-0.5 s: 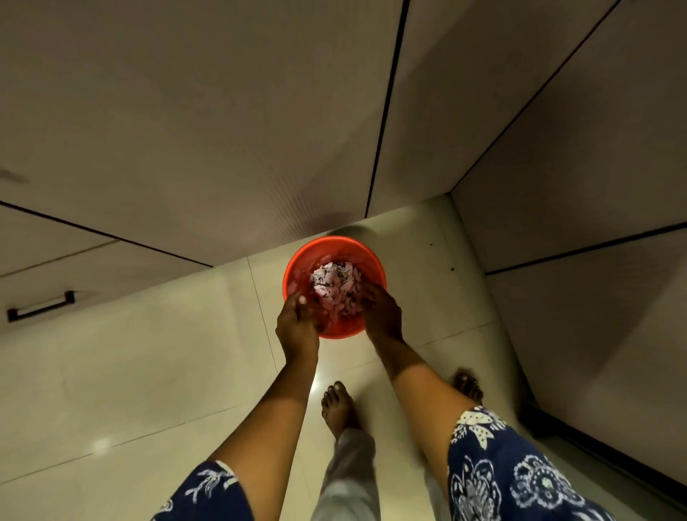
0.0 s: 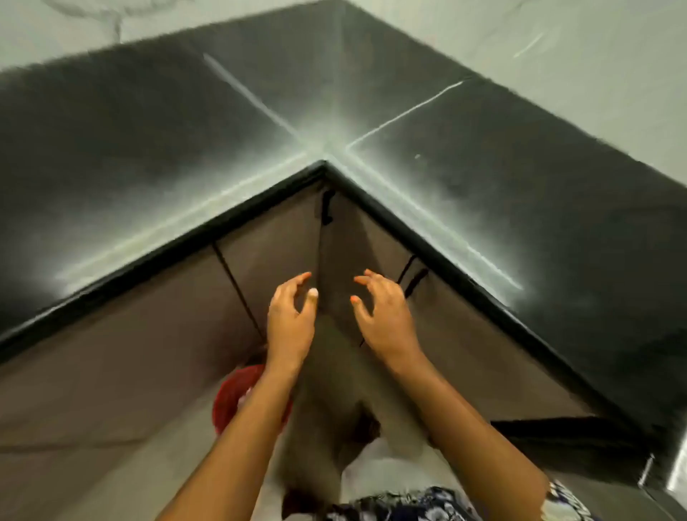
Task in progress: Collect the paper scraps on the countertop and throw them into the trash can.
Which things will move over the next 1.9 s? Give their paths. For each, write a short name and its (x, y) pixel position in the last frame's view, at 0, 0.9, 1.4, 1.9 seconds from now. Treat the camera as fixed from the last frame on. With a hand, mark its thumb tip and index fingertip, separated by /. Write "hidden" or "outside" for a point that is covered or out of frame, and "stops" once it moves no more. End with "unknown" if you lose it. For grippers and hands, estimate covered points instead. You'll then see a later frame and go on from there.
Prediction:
left hand: (311, 291)/(308, 275) (414, 186)/(428, 174) (357, 163)/(354, 150) (439, 209)/(448, 201)
right hand: (352, 299)/(356, 280) (450, 197)/(469, 183) (379, 226)/(370, 202) (476, 241)/(477, 221)

